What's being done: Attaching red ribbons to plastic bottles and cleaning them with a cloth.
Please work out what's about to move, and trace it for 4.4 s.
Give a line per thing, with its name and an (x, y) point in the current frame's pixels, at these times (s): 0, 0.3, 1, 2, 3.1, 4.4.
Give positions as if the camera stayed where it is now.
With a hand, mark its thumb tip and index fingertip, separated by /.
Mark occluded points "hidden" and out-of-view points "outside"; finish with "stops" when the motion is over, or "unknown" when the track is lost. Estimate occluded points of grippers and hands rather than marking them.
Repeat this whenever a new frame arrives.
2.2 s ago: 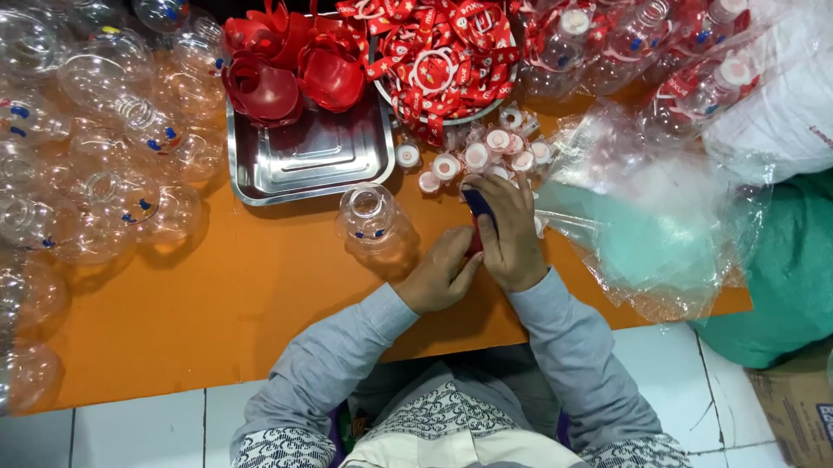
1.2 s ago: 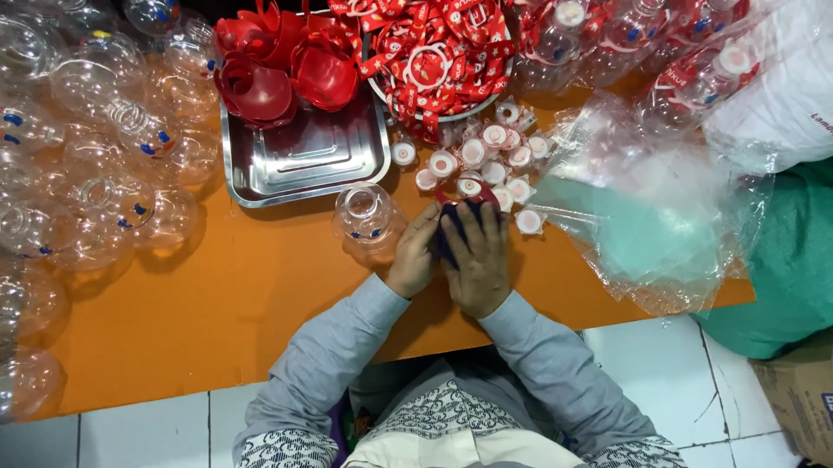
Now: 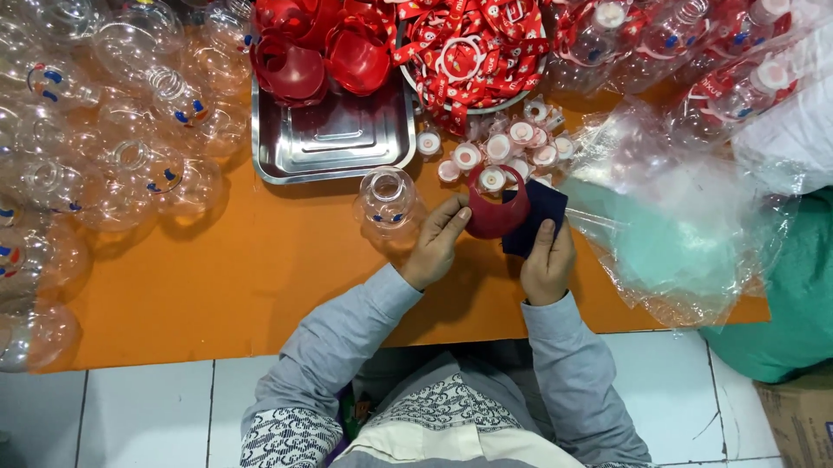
dark blue cloth: (539, 214) (504, 203) (504, 227) stops
red plastic bottle sleeve: (496, 208) (485, 221) (490, 227) (455, 257) (463, 267) (418, 205)
clear plastic bottle with face: (389, 205) (389, 205) (389, 205) (393, 207) (438, 260) (405, 204)
left hand: (466, 207)/(484, 211) (471, 211)/(490, 214) (463, 236)/(485, 241) (418, 220)/(374, 188) (462, 291)/(431, 211) (422, 231)/(401, 172)
right hand: (559, 218)/(533, 217) (495, 237)/(499, 199) (521, 211)/(533, 186) (479, 230)/(467, 233) (496, 216)/(476, 191) (415, 244)/(422, 173)

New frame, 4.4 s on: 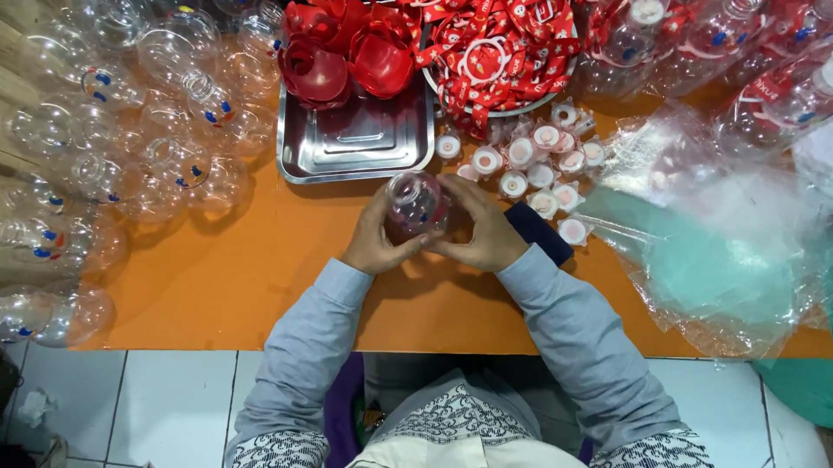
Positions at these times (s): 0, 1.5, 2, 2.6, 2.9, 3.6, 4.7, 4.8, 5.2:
red plastic bottle sleeve: (432, 211) (435, 193) stops
clear plastic bottle with face: (416, 208) (436, 204) stops
red ribbon lanyard with white ring: (484, 60) (484, 60) (476, 59) (479, 59) (499, 16) (507, 236) (540, 292) (543, 290) (541, 280)
left hand: (432, 237)/(414, 176) (377, 179)/(393, 151) (386, 161)/(395, 151) (380, 162)/(388, 153) (378, 166)/(384, 156) (509, 223)/(499, 159) (464, 222)/(474, 222) (514, 268)/(470, 218) (473, 239)/(508, 248)
right hand: (426, 250)/(436, 177) (481, 176)/(480, 172) (478, 80)/(482, 47) (492, 60)/(497, 52) outside (508, 179)/(500, 174) (548, 204)/(544, 224) (545, 202)/(541, 223) (559, 206)/(556, 225)

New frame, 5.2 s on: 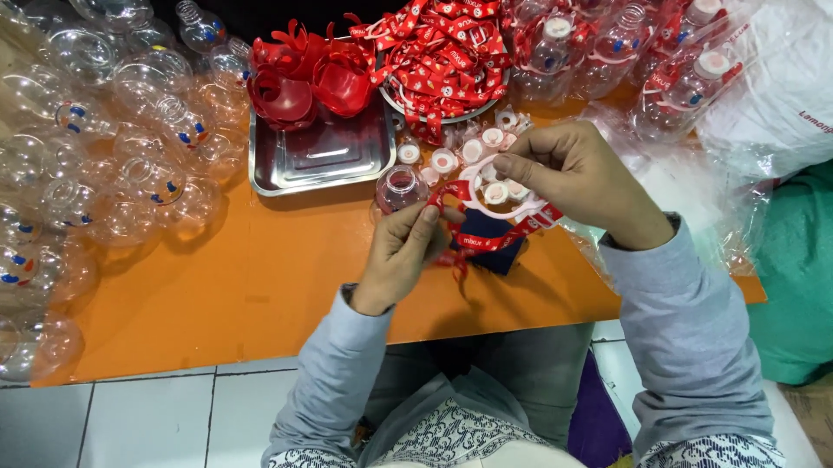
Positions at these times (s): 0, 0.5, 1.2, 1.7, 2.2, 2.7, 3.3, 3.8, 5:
red ribbon lanyard with white ring: (484, 218) (491, 226) (486, 193) (459, 225) (459, 225) (471, 242) (463, 249) (467, 224) (497, 186)
left hand: (431, 210)/(463, 216) (455, 247)/(445, 190) (415, 253)/(414, 240) (434, 232)/(423, 202) (436, 224)/(426, 231) (459, 258)/(464, 239) (440, 250)/(452, 245) (458, 259)/(449, 242) (434, 275)/(436, 255)
right hand: (493, 163)/(494, 182) (498, 157)/(495, 187) (563, 116)/(544, 147) (479, 159)/(468, 188) (474, 170)/(461, 195) (478, 177)/(470, 210) (452, 226)/(467, 229) (480, 188)/(502, 198) (566, 106)/(572, 131)

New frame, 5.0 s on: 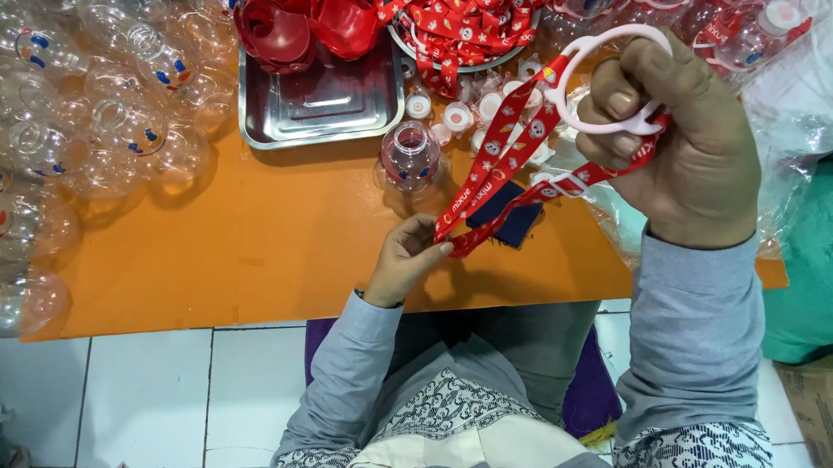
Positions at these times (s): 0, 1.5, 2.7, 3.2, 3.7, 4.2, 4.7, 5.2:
red ribbon lanyard with white ring: (534, 153) (518, 195) (511, 179) (484, 196) (477, 219) (471, 226) (467, 218) (461, 220)
left hand: (444, 245)/(446, 223) (452, 205)/(463, 158) (516, 188)/(511, 145) (438, 151)/(437, 145) (440, 222)/(425, 183) (491, 230)/(496, 219) (483, 219)/(488, 224) (501, 237)/(502, 212)
right hand: (641, 53)/(640, 88) (556, 111)/(548, 159) (537, 111)/(522, 146) (538, 179)/(531, 189) (553, 153)/(533, 155) (500, 211)/(488, 193) (485, 242)/(501, 217) (498, 244)/(502, 231)

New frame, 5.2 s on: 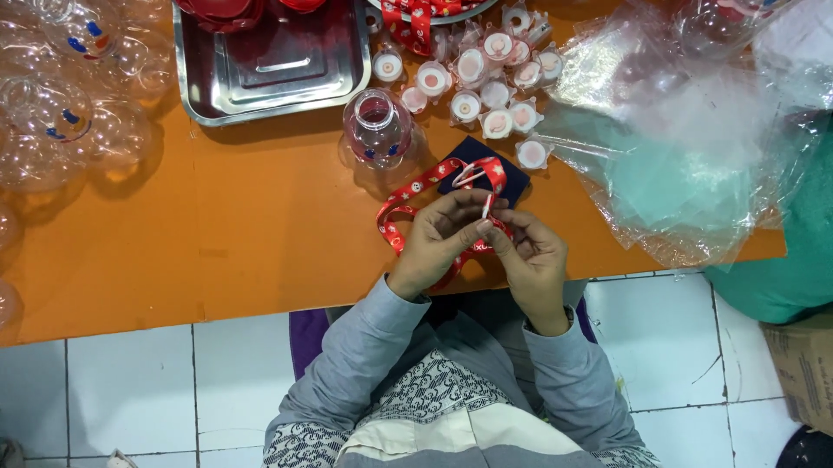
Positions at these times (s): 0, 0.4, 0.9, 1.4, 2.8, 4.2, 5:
red ribbon lanyard with white ring: (445, 202) (452, 207) (453, 208) (457, 209) (489, 240) (515, 221) (525, 211)
left hand: (490, 221)/(491, 190) (492, 234)/(495, 202) (498, 244)/(501, 213) (496, 243)/(496, 224) (511, 220)/(508, 181) (448, 152)/(447, 164) (512, 251)/(496, 171)
right hand: (486, 228)/(490, 212) (489, 234)/(491, 215) (498, 228)/(498, 215) (516, 229)/(503, 221) (519, 245)/(532, 205) (518, 161)/(507, 179) (550, 130)/(534, 163)

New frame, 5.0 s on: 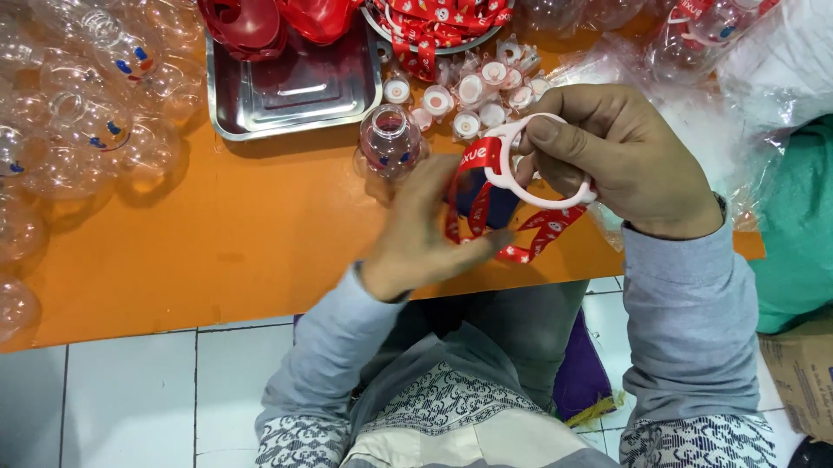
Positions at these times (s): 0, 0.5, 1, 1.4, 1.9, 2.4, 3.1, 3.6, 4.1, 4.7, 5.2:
red ribbon lanyard with white ring: (514, 192) (571, 157) (550, 166) (524, 190) (522, 193) (520, 186) (579, 149) (574, 158) (539, 179) (516, 189) (504, 194)
left hand: (505, 234)/(489, 168) (465, 193)/(475, 197) (473, 205)/(450, 180) (501, 179)/(494, 171) (520, 189)/(515, 175) (495, 173)/(452, 106) (453, 210)/(459, 203) (453, 231)/(457, 216) (382, 233)/(394, 218) (386, 232)/(389, 249) (369, 231)/(372, 246)
right hand: (532, 124)/(520, 153) (683, 80)/(649, 109) (607, 95)/(582, 123) (547, 119)/(526, 146) (530, 119)/(508, 151) (555, 123)/(533, 144) (695, 61)/(670, 65) (710, 54)/(668, 75) (662, 85)/(634, 102) (619, 93)/(595, 104) (597, 108)/(575, 118)

